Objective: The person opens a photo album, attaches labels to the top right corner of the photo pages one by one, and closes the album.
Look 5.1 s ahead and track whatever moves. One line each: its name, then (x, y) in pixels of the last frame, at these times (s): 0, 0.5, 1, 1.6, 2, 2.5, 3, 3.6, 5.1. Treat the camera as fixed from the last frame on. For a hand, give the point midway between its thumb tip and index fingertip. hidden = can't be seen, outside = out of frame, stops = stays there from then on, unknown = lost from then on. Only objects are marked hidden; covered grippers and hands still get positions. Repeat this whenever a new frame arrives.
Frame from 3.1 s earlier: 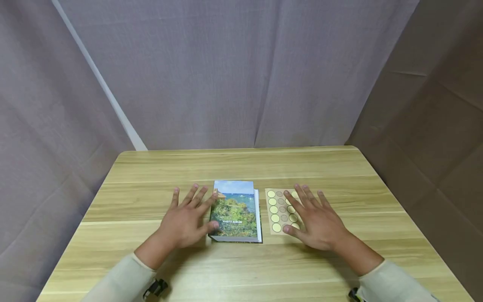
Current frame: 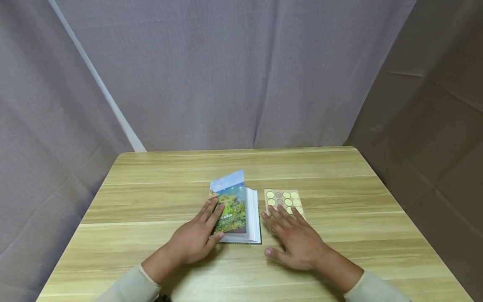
photo album with landscape cover: (234, 211) (234, 212) (233, 212) (232, 212) (231, 212) (230, 213) (227, 214) (215, 212) (215, 214)
left hand: (231, 217) (229, 216) (226, 215) (224, 214) (223, 215) (217, 213) (210, 214) (181, 210) (190, 223)
right hand: (272, 230) (267, 232) (262, 235) unknown

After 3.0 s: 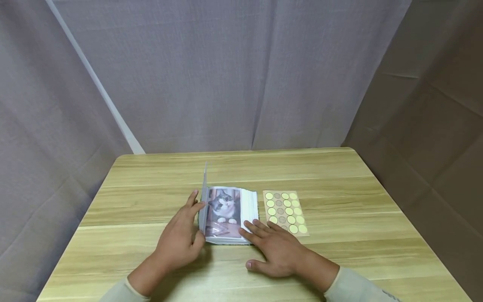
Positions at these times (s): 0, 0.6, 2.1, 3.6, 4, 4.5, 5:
photo album with landscape cover: (226, 215) (214, 213) (214, 216) stops
left hand: (209, 215) (180, 212) (190, 225) (236, 235) (249, 241) (262, 246) (271, 246)

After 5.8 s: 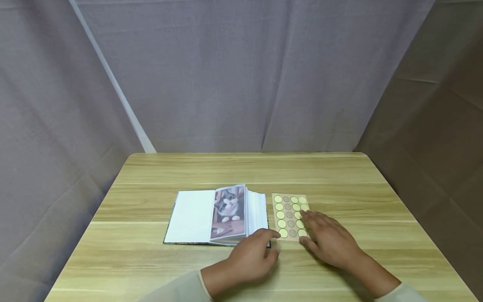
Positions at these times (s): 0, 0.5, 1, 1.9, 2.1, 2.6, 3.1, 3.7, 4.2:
left hand: (286, 241) (290, 237) (290, 235) (289, 231) (289, 228) (297, 233) stops
right hand: (308, 223) (309, 224) (309, 224) (310, 224) (310, 224) (306, 226) (305, 232) stops

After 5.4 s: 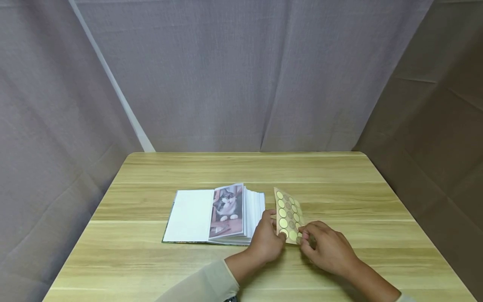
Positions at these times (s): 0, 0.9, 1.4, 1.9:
left hand: (288, 222) (289, 233) (294, 237) (286, 225)

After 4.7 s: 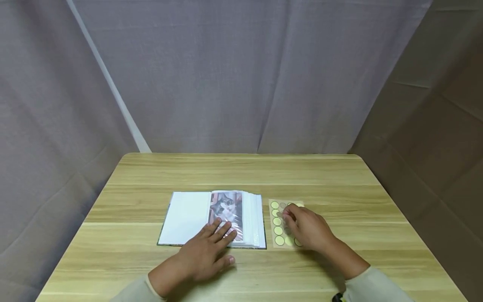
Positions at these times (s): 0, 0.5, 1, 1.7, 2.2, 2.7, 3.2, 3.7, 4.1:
round gold sticker: (281, 215) (277, 211) (274, 208) (271, 206) (267, 203) (261, 201) (258, 200) (256, 198) (254, 197)
right hand: (292, 217) (288, 212) (285, 209) (280, 206) (277, 203) (272, 202) (269, 200) (267, 199) (265, 197)

